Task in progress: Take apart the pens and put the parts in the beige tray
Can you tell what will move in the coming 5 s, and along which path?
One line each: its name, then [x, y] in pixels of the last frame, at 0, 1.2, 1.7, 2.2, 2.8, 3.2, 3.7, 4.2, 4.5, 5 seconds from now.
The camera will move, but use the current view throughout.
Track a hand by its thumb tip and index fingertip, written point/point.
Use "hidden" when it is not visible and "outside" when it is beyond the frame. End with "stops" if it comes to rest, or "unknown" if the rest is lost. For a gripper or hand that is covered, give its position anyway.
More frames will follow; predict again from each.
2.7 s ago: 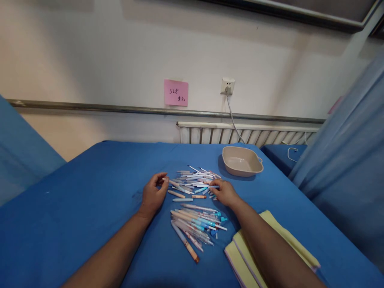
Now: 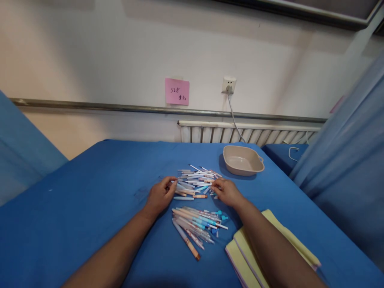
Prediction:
translucent pale pen: [200, 211] [198, 208] [195, 194] [194, 194] [192, 193] hidden hidden hidden hidden hidden
left hand: [176, 184]/[177, 181] [180, 188]/[185, 186] [189, 194]/[193, 194] [187, 191]/[188, 199] [191, 197]/[192, 184] [176, 181]/[179, 180] [175, 183]/[175, 178] [167, 177]/[166, 175] [173, 181]/[171, 184] [175, 178]/[172, 184]
right hand: [213, 188]/[212, 189] [205, 212]/[199, 208] [202, 196]/[200, 197] [202, 196]/[201, 197] [202, 194]/[201, 196] [206, 191]/[204, 193] [210, 190]/[210, 193] [208, 194]/[207, 194] [208, 193]/[207, 193] [203, 209]/[201, 206]

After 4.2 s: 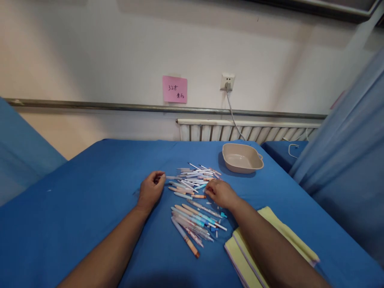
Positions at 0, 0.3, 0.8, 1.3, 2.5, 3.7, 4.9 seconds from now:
patterned pen with teal end: [206, 209] [206, 209] [201, 206] [194, 193] [195, 193] hidden hidden
left hand: [165, 176]/[164, 174] [171, 180]/[170, 183] [173, 177]/[171, 183] [188, 195]/[190, 187] [188, 195]/[189, 194] [170, 181]/[169, 181] [185, 185]/[188, 177]
right hand: [207, 192]/[206, 192] [207, 192]/[206, 191] [202, 207]/[200, 204] [200, 199]/[198, 198] [201, 195]/[200, 197] [207, 189]/[207, 191] [205, 193]/[203, 190]

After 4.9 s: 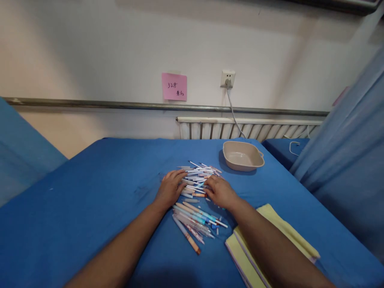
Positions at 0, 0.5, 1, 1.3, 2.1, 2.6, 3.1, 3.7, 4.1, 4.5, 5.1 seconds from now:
peach and light blue pen: [200, 212] [198, 209] [198, 196] [196, 192] [194, 189] [195, 189] [196, 188] [203, 185] [205, 178] [203, 179] [199, 180]
left hand: [185, 183]/[188, 175] [182, 185]/[186, 181] [183, 186]/[187, 182] [191, 193]/[194, 192] [185, 186]/[186, 188] [176, 177]/[180, 181] [182, 182]/[183, 179] [184, 182]/[185, 182] [185, 181]/[184, 179] [189, 185]/[190, 182] [198, 193]/[191, 198]
right hand: [205, 191]/[204, 188] [203, 209]/[197, 205] [206, 200]/[204, 199] [201, 193]/[200, 193] [202, 193]/[202, 194] [203, 193]/[203, 194] [202, 193]/[202, 193] [201, 182]/[201, 180] [206, 171]/[206, 166] [202, 172]/[202, 168] [201, 173]/[202, 171]

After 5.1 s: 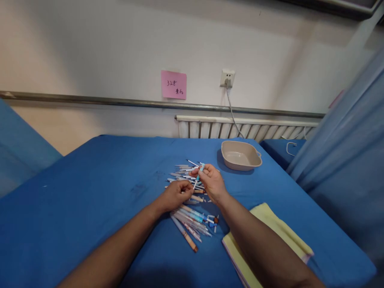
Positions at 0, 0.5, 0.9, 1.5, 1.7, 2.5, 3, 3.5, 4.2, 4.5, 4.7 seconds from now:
peach and light blue pen: [197, 179] [192, 177] [188, 183] [195, 190] [190, 185] [199, 200] hidden hidden hidden hidden hidden
peach pen with turquoise grip: [191, 210] [191, 210] [191, 210] [191, 210] [191, 210] [191, 210] [192, 209] [190, 198] [189, 199] [188, 196] [194, 190]
left hand: [196, 192]/[189, 197] [195, 187]/[191, 194] [188, 178]/[187, 173] [193, 182]/[194, 181] [188, 178]/[189, 183] [178, 176]/[176, 176] [186, 190]/[189, 185] [186, 197]/[187, 201] [185, 198]/[187, 187] [173, 183]/[177, 186] [169, 181]/[170, 181]
right hand: [199, 172]/[201, 170] [195, 180]/[194, 181] [195, 188]/[195, 190] [192, 183]/[196, 188] [194, 183]/[197, 187] [201, 196]/[201, 195] [199, 213]/[196, 210] [195, 199]/[195, 200] [196, 197]/[199, 197] [199, 195]/[201, 195] [204, 190]/[202, 193]

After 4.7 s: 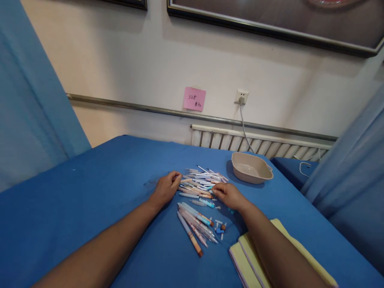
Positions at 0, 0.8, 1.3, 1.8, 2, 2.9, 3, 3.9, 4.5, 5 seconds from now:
pale blue pen with teal grip: [197, 213] [197, 213] [197, 213] [197, 210] [198, 207] [200, 194] [201, 195] [201, 189] hidden hidden
light blue pen with turquoise tip: hidden hidden hidden hidden hidden [202, 213] [202, 213] [202, 213] [199, 211] [201, 191]
left hand: [182, 177]/[183, 178] [201, 199]/[204, 193] [197, 191]/[200, 188] [193, 188]/[196, 186] [192, 188]/[196, 186] [199, 196]/[201, 190] [197, 192]/[199, 192] [194, 188]/[195, 182] [191, 189]/[194, 184] [197, 193]/[198, 194]
right hand: [213, 193]/[211, 196] [214, 193]/[210, 192] [226, 185]/[224, 185] [202, 216]/[199, 212] [206, 212]/[202, 209] [206, 197]/[208, 196] [206, 196]/[208, 195] [210, 192]/[207, 189] [204, 214]/[200, 211] [207, 193]/[209, 195]

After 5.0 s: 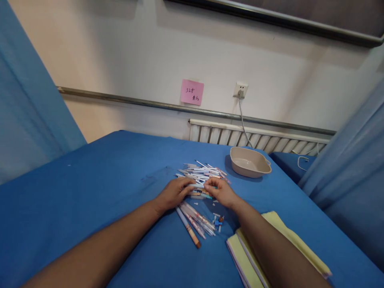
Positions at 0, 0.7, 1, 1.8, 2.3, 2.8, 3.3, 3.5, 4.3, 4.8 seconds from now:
translucent pink patterned pen: [200, 217] [200, 217] [200, 217] [200, 217] [200, 216] [197, 203] [199, 188] [198, 188] [199, 187] [198, 183]
left hand: [194, 187]/[196, 188] [193, 182]/[194, 175] [191, 184]/[193, 183] [184, 177]/[187, 175] [193, 188]/[197, 181] [191, 185]/[196, 180] [194, 186]/[193, 191] [196, 191]/[199, 180] [192, 184]/[195, 176] [185, 173]/[186, 174]
right hand: [204, 187]/[206, 189] [206, 187]/[205, 188] [211, 184]/[211, 185] [211, 189]/[211, 189] [203, 213]/[199, 206] [203, 208]/[199, 205] [204, 192]/[205, 194] [204, 192]/[204, 193] [205, 191]/[205, 192] [210, 188]/[209, 190]

